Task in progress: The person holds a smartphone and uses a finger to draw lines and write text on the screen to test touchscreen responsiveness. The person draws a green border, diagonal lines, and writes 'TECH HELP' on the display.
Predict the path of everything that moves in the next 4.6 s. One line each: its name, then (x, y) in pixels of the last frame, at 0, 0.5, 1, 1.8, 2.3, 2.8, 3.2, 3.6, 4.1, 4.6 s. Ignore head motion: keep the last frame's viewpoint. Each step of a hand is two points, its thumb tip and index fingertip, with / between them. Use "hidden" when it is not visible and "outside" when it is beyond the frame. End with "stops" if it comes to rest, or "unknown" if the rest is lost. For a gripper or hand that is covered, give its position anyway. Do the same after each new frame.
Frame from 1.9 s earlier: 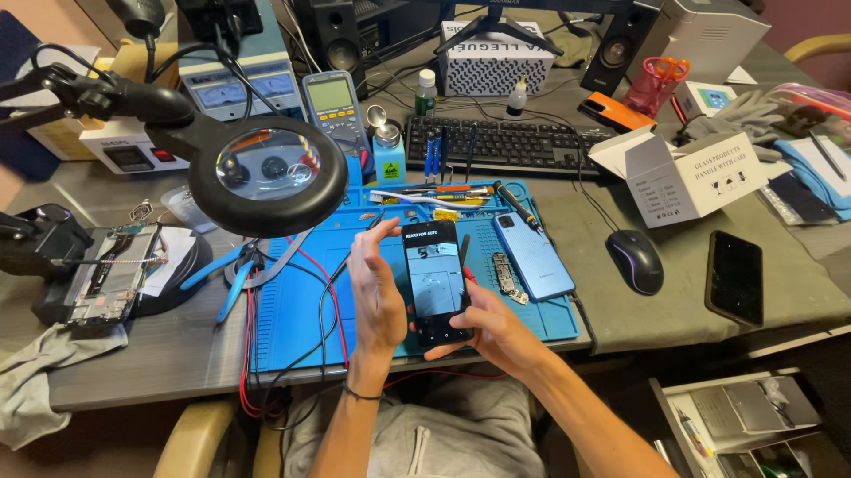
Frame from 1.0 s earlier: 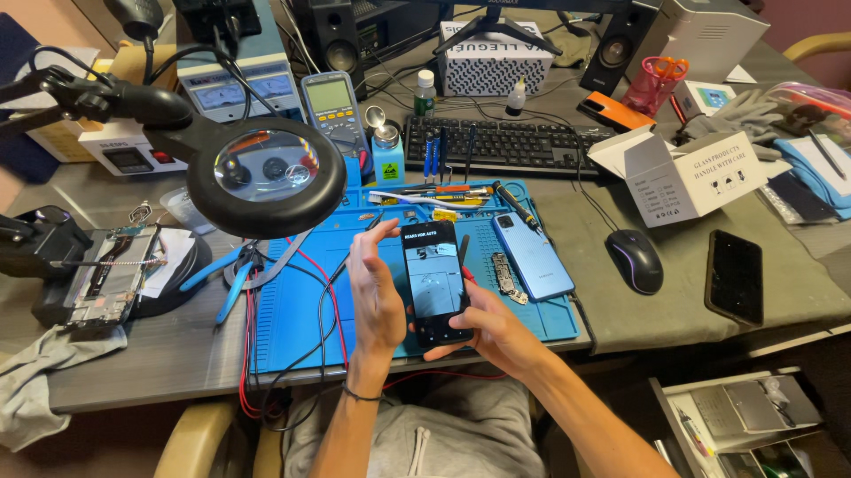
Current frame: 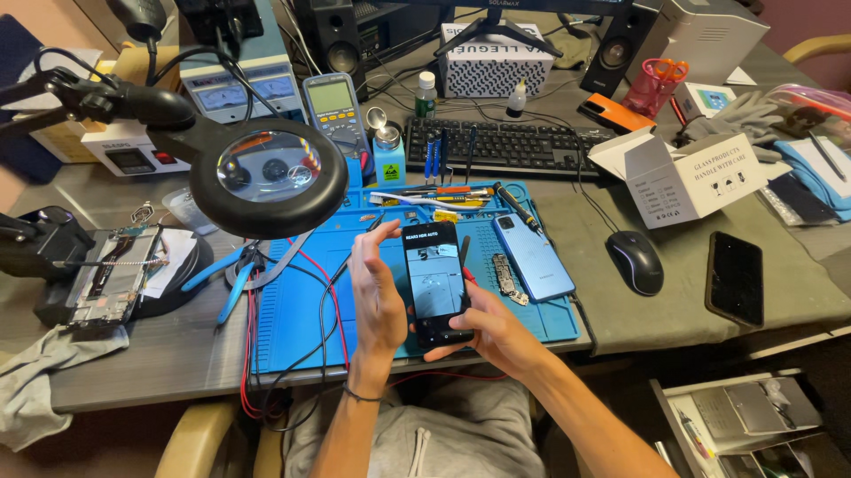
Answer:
left hand: (363, 268)/(401, 230) (365, 276)/(402, 229) (370, 300)/(408, 235) (372, 302)/(408, 237) (370, 301)/(407, 239) (371, 299)/(407, 238) (372, 299)/(407, 238) (371, 300)/(407, 237) (369, 299)/(407, 236) (367, 268)/(403, 235)
right hand: (451, 331)/(421, 296) (448, 326)/(422, 296) (454, 325)/(429, 294) (454, 323)/(429, 292) (447, 322)/(429, 293) (453, 323)/(428, 282) (453, 324)/(430, 279) (454, 322)/(430, 283) (442, 335)/(426, 289) (447, 319)/(422, 292)

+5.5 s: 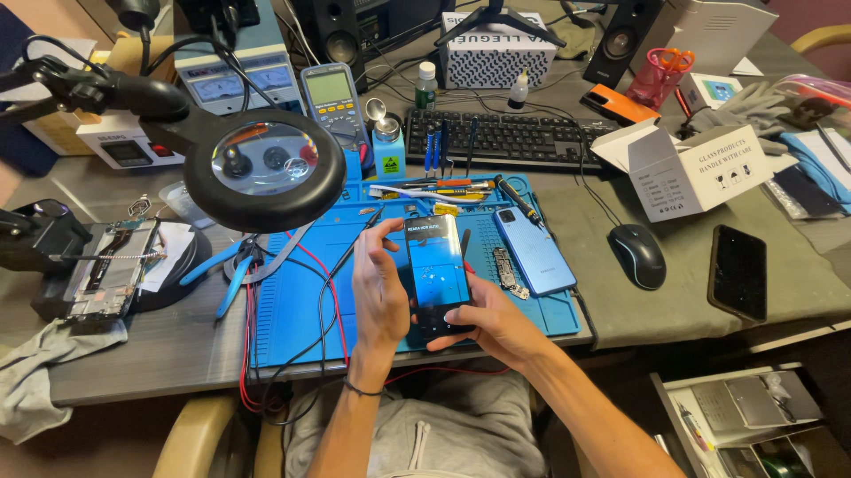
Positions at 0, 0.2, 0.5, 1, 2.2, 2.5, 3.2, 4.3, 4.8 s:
left hand: (368, 259)/(404, 228) (368, 259)/(404, 229) (368, 260)/(404, 229) (369, 259)/(405, 229) (378, 286)/(413, 229) (374, 292)/(411, 233) (375, 290)/(411, 233) (376, 288)/(411, 234) (393, 305)/(422, 232)
right hand: (441, 326)/(420, 287) (445, 322)/(421, 285) (448, 316)/(422, 282) (449, 313)/(423, 278) (452, 316)/(428, 280) (452, 313)/(429, 279) (455, 317)/(429, 276) (465, 295)/(431, 277) (474, 282)/(436, 286)

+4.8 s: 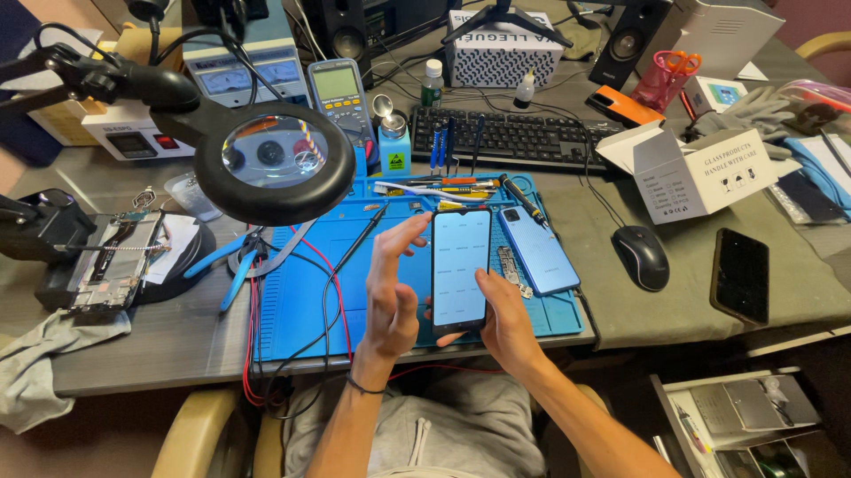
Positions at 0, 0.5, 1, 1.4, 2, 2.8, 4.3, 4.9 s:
black smartphone with lit screen: (460, 272) (456, 274) (440, 293) (437, 292) (429, 285) (440, 303) (449, 313) (445, 314)
left hand: (401, 301)/(429, 229) (386, 269)/(409, 222) (383, 244)/(455, 227) (386, 239)/(459, 228) (372, 237)/(454, 226) (399, 236)/(485, 250) (413, 245)/(477, 245) (409, 241)/(485, 245)
right hand: (480, 280)/(442, 283) (485, 289)/(439, 278) (481, 298)/(440, 275) (475, 296)/(447, 266) (502, 290)/(431, 301) (564, 358)/(515, 289) (439, 377)/(430, 274) (427, 396)/(413, 291)

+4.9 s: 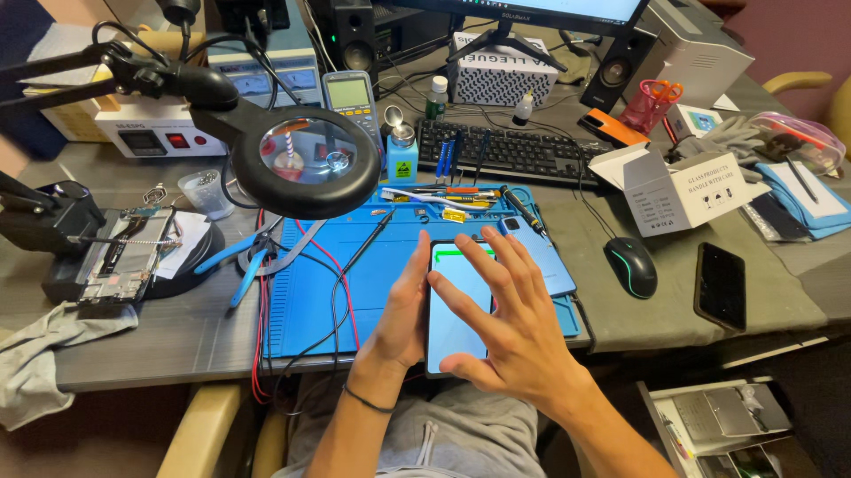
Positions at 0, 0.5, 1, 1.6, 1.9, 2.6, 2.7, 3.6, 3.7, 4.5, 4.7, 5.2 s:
left hand: (427, 238)/(494, 245) (421, 240)/(496, 251) (412, 236)/(495, 253) (408, 236)/(491, 250) (406, 234)/(490, 251) (407, 236)/(490, 251) (406, 235)/(489, 249) (405, 235)/(492, 253) (408, 235)/(493, 254) stops
right hand: (447, 379)/(432, 284) (443, 420)/(423, 324) (442, 467)/(419, 366) outside/(431, 381) (480, 471)/(459, 374) outside/(441, 385) outside/(444, 383) (498, 436)/(475, 344) (500, 424)/(477, 332) (498, 358)/(480, 262) (498, 358)/(481, 262) (468, 437)/(444, 333)

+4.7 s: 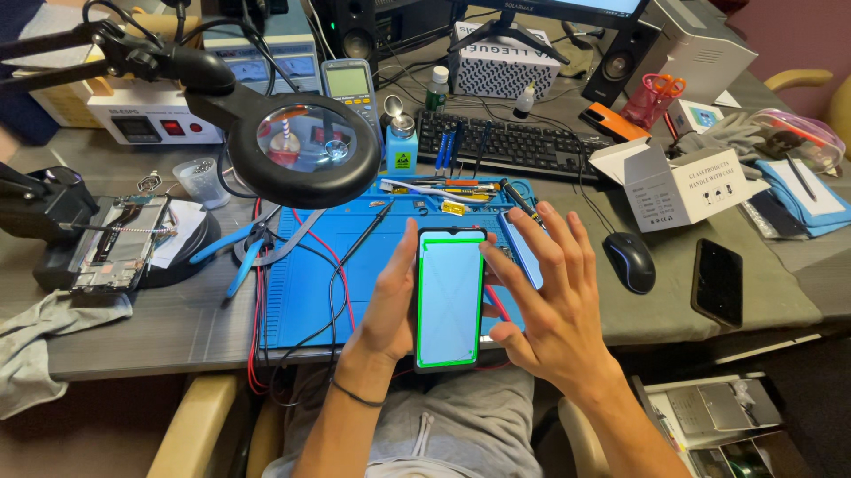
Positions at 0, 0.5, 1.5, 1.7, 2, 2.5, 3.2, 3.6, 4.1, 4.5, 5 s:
right hand: (499, 350)/(482, 253) (467, 429)/(444, 325) (441, 474)/(413, 363) (450, 444)/(423, 338) (448, 382)/(418, 283) (449, 359)/(422, 262) (467, 394)/(438, 299) (480, 430)/(450, 334) (493, 469)/(467, 373) (490, 449)/(459, 349) (464, 406)/(436, 300)

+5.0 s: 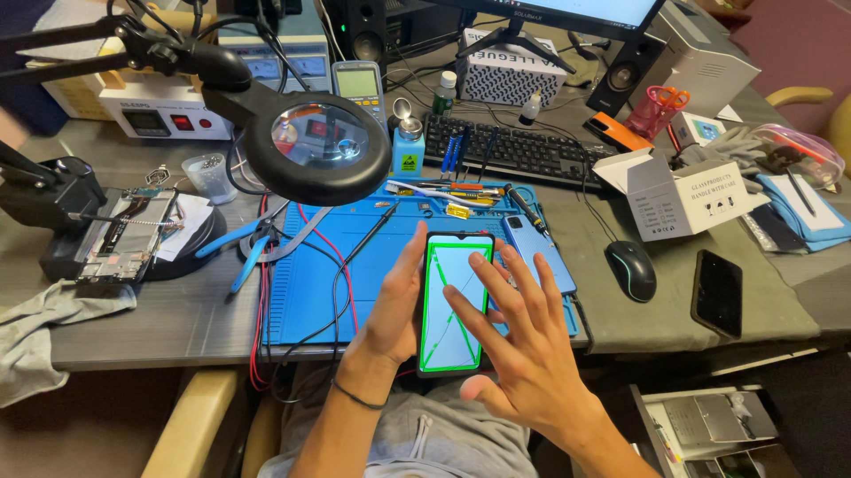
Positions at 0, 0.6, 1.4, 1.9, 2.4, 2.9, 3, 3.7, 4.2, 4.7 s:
right hand: (470, 407)/(444, 302) outside/(424, 379) (463, 467)/(432, 364) outside/(426, 376) (482, 439)/(447, 336) (476, 446)/(442, 346) (474, 456)/(439, 353) (496, 411)/(465, 311) (492, 419)/(453, 327) (505, 390)/(473, 293)

